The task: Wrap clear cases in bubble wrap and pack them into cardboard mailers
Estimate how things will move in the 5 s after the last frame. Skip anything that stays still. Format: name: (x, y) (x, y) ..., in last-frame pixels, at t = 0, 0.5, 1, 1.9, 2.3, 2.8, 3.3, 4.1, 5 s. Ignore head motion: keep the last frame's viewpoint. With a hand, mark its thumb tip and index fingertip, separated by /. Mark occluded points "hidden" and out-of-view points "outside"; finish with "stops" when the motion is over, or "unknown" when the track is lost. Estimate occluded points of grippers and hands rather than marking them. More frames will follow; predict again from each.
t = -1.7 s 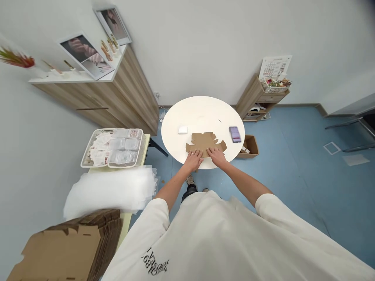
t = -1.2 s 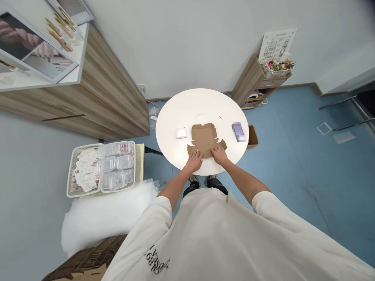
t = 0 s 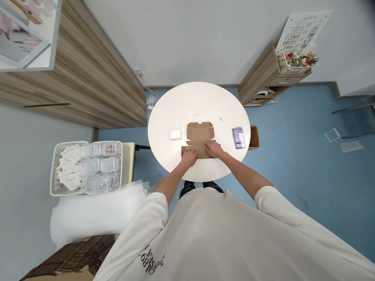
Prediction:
left hand: (196, 159)/(196, 153) (195, 159)/(196, 153) (194, 158)/(196, 153) (188, 160)/(193, 152) (186, 156)/(186, 146) (188, 157)/(189, 147) (191, 158)/(189, 148) (193, 154)/(192, 150) (197, 163)/(198, 147)
right hand: (207, 148)/(205, 145) (203, 135)/(202, 125) (200, 144)/(202, 133) (200, 159)/(201, 142) stops

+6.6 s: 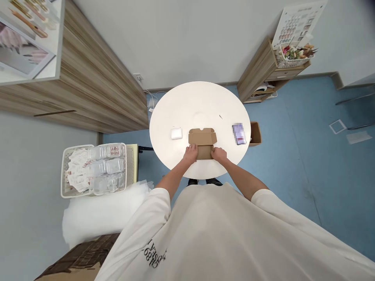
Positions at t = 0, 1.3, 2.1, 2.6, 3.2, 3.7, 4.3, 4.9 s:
bubble-wrapped case: (176, 133) (175, 133) (180, 132) (202, 146) (208, 150) (205, 152) stops
left hand: (195, 161)/(199, 146) (179, 136)/(176, 133) (178, 134)/(173, 133) (198, 147)/(197, 143) (203, 151)/(204, 148) (191, 143)/(188, 137) (188, 135)/(191, 137) (186, 134)/(195, 140)
right hand: (212, 151)/(214, 154) (208, 157)/(207, 143) (208, 157)/(207, 143) (208, 157)/(207, 143) (207, 156)/(207, 144) (208, 153)/(210, 141) (218, 134)/(213, 136) (223, 133)/(214, 135)

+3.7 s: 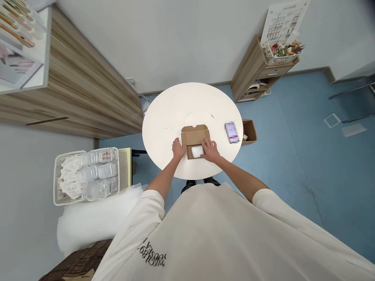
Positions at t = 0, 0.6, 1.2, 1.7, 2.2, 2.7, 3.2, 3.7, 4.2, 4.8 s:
brown cardboard mailer: (195, 141) (196, 143) (196, 145) (195, 147) (196, 149) (196, 152) (196, 151) (196, 146) stops
left hand: (184, 144)/(180, 138) (180, 136)/(183, 138) (177, 135)/(186, 140) (183, 141)/(186, 143) (185, 148)/(187, 147) (189, 157)/(185, 150) (190, 158)/(187, 150) (187, 152)/(184, 144) (185, 148)/(184, 144) (184, 146)/(186, 141)
right hand: (201, 153)/(202, 141) (209, 133)/(205, 136) (213, 132)/(205, 135) (207, 138)/(204, 141) (205, 144)/(202, 143) (206, 157)/(204, 147) (205, 157)/(204, 148) (204, 151)/(205, 141) (207, 147)/(207, 141) (206, 144)/(205, 140)

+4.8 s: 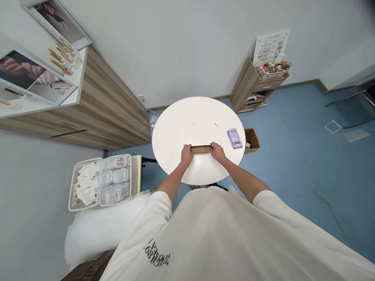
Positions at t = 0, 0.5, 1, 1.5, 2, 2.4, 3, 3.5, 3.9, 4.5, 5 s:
brown cardboard mailer: (201, 149) (201, 149) (201, 149) (201, 149) (201, 149) (201, 153) (199, 155) (203, 152) (224, 141) (268, 132) (264, 133)
left hand: (191, 151)/(193, 147) (191, 151)/(193, 147) (193, 155)/(193, 146) (193, 160)/(192, 147) (193, 159)/(193, 151) (192, 166)/(195, 160) (194, 165)/(192, 157) (198, 163)/(196, 155) (220, 154)/(219, 146) (261, 143)/(261, 135) (256, 144)/(257, 139)
right hand: (212, 149)/(210, 145) (211, 149)/(209, 146) (210, 152)/(210, 144) (208, 157)/(210, 145) (208, 156)/(208, 150) (210, 161)/(209, 156) (205, 162)/(206, 160) (210, 159)/(211, 155) (233, 150)/(232, 145) (273, 143)/(273, 138) (268, 145)/(265, 142)

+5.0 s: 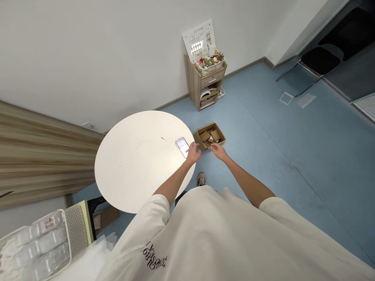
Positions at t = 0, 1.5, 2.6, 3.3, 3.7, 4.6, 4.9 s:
clear plastic case: hidden hidden (30, 257) (30, 257) (64, 227) (154, 178) (154, 177)
left hand: (199, 151)/(200, 145) (120, 204)/(117, 195) (34, 269)/(30, 257) (34, 266)/(29, 254) (66, 234)/(63, 222) (155, 184)/(153, 177) (153, 186)/(152, 179)
right hand: (211, 148)/(210, 145) (129, 190)/(128, 187) (57, 249)/(51, 242) (49, 252)/(44, 246) (74, 228)/(72, 222) (162, 180)/(158, 177) (163, 180)/(160, 175)

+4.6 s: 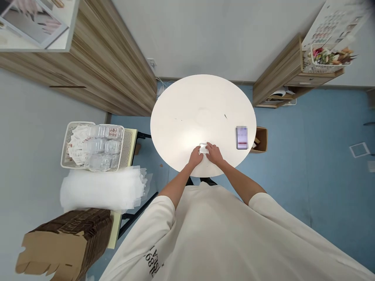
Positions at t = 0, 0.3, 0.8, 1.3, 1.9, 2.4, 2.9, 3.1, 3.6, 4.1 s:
left hand: (201, 154)/(201, 147) (199, 154)/(199, 148) (199, 154)/(200, 149) (196, 147)/(197, 145) (197, 145)/(197, 144) (197, 145)/(197, 144) (197, 148)/(195, 142) (196, 152)/(194, 143) (193, 152)/(194, 147) (197, 155)/(197, 148)
right hand: (208, 154)/(205, 150) (209, 155)/(208, 149) (209, 154)/(207, 148) (206, 146)/(203, 146) (206, 143)/(202, 144) (206, 144)/(202, 145) (206, 142)/(202, 145) (207, 139)/(203, 141) (209, 146)/(207, 143) (207, 152)/(204, 152)

